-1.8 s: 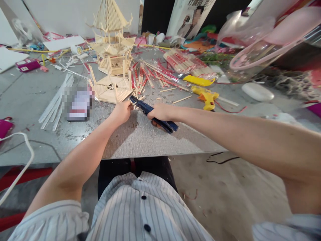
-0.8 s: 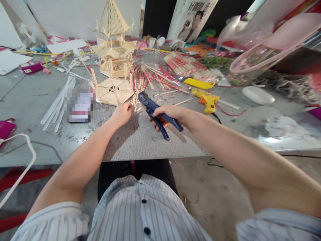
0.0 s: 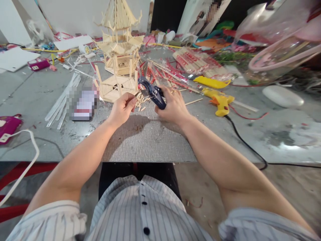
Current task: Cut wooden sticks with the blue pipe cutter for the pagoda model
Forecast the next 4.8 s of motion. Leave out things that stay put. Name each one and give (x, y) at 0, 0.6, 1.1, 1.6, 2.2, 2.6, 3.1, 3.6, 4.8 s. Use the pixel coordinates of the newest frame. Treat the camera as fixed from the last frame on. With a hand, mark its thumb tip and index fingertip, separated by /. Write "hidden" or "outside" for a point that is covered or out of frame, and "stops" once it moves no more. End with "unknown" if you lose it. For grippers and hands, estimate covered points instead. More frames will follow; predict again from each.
blue pipe cutter: (153, 93) (147, 99) stops
thin wooden stick: (136, 94) (143, 95) (144, 95) (143, 95) (141, 94) (142, 94) (143, 95) (143, 97) (142, 95)
left hand: (138, 97)/(135, 104) (140, 100)/(138, 105) (140, 99)/(137, 108) (139, 98)/(136, 108) (141, 99)/(137, 104) (141, 100)/(138, 106) (143, 101)/(140, 107) (142, 103)/(136, 112) (141, 101)/(139, 105)
right hand: (157, 107)/(155, 88) (154, 111)/(150, 93) (153, 112)/(150, 95) (154, 112)/(151, 98) (153, 113)/(155, 104) (153, 112)/(151, 96) stops

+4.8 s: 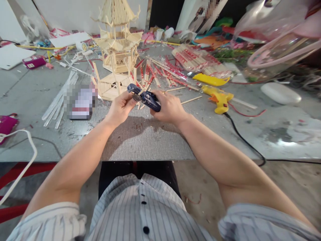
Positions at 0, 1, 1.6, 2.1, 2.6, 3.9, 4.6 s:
left hand: (140, 99)/(138, 103) (140, 101)/(134, 109) (139, 100)/(136, 107) (139, 97)/(136, 103) (141, 100)/(136, 108) (139, 100)/(135, 103) (142, 99)/(132, 108)
right hand: (152, 110)/(148, 94) (153, 112)/(149, 95) (154, 112)/(152, 102) (152, 110)/(149, 94) (153, 111)/(149, 93) (153, 110)/(152, 101) (153, 110)/(149, 94)

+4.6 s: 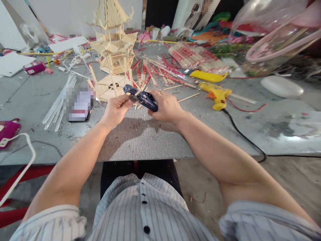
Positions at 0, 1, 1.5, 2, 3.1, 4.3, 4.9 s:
blue pipe cutter: (142, 98) (142, 100) (143, 101) (142, 99) (142, 100) (151, 109) (151, 114)
thin wooden stick: (137, 93) (138, 96) (138, 96) (135, 94) (138, 96) (135, 101) (135, 104)
left hand: (136, 100)/(128, 109) (137, 104)/(135, 111) (135, 104)/(135, 110) (133, 100)/(131, 104) (137, 102)/(134, 110) (135, 103)/(134, 108) (134, 108)/(132, 112)
right hand: (149, 110)/(145, 94) (151, 112)/(145, 95) (152, 112)/(147, 100) (150, 110)/(148, 100) (151, 111)/(145, 95) (152, 117)/(156, 118) (151, 122)/(151, 122)

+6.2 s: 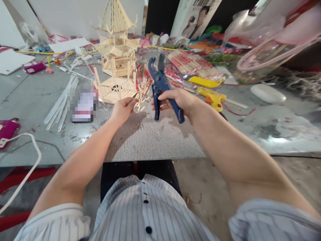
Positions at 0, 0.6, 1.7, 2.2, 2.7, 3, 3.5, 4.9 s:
blue pipe cutter: (162, 87) (150, 93) (145, 100) (144, 99) (144, 99) (143, 99) (144, 100) (145, 102)
thin wooden stick: (135, 96) (136, 94) (141, 95) (140, 94) (140, 94) (140, 93) (142, 96) (143, 97)
right hand: (158, 98)/(155, 98) (154, 106)/(152, 90) (152, 111)/(149, 96) (152, 112)/(150, 100) (152, 112)/(151, 102) (151, 111)/(150, 99) (153, 112)/(147, 95) (153, 113)/(148, 99)

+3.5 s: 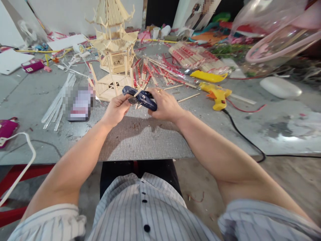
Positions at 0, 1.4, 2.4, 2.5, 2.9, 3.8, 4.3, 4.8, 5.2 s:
right hand: (150, 110)/(144, 92) (151, 111)/(145, 96) (148, 108)/(145, 95) (148, 109)/(143, 93) (150, 110)/(144, 92) (151, 111)/(146, 100) (149, 109)/(147, 96) (149, 110)/(144, 93) (150, 111)/(143, 95)

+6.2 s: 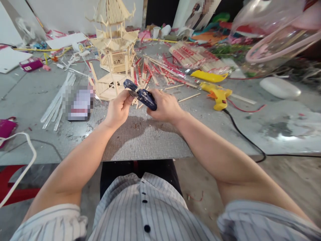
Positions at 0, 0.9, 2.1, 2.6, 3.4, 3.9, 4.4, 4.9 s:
blue pipe cutter: (141, 94) (142, 99) (143, 97) (142, 99) (155, 110) (156, 114) (153, 84) (146, 93)
thin wooden stick: (137, 90) (140, 93) (141, 92) (141, 94) (137, 99) (137, 104) (132, 88) (137, 88)
left hand: (136, 94)/(133, 100) (137, 101)/(132, 108) (137, 99)/(134, 107) (138, 100)/(131, 109) (136, 103)/(133, 109) (136, 107)/(135, 111) (128, 94)/(131, 96) (135, 94)/(133, 99)
right hand: (149, 109)/(146, 95) (151, 111)/(146, 96) (150, 110)/(144, 92) (151, 111)/(145, 97) (153, 118)/(156, 118) (153, 121)/(154, 123) (154, 100)/(154, 83) (151, 106)/(148, 88)

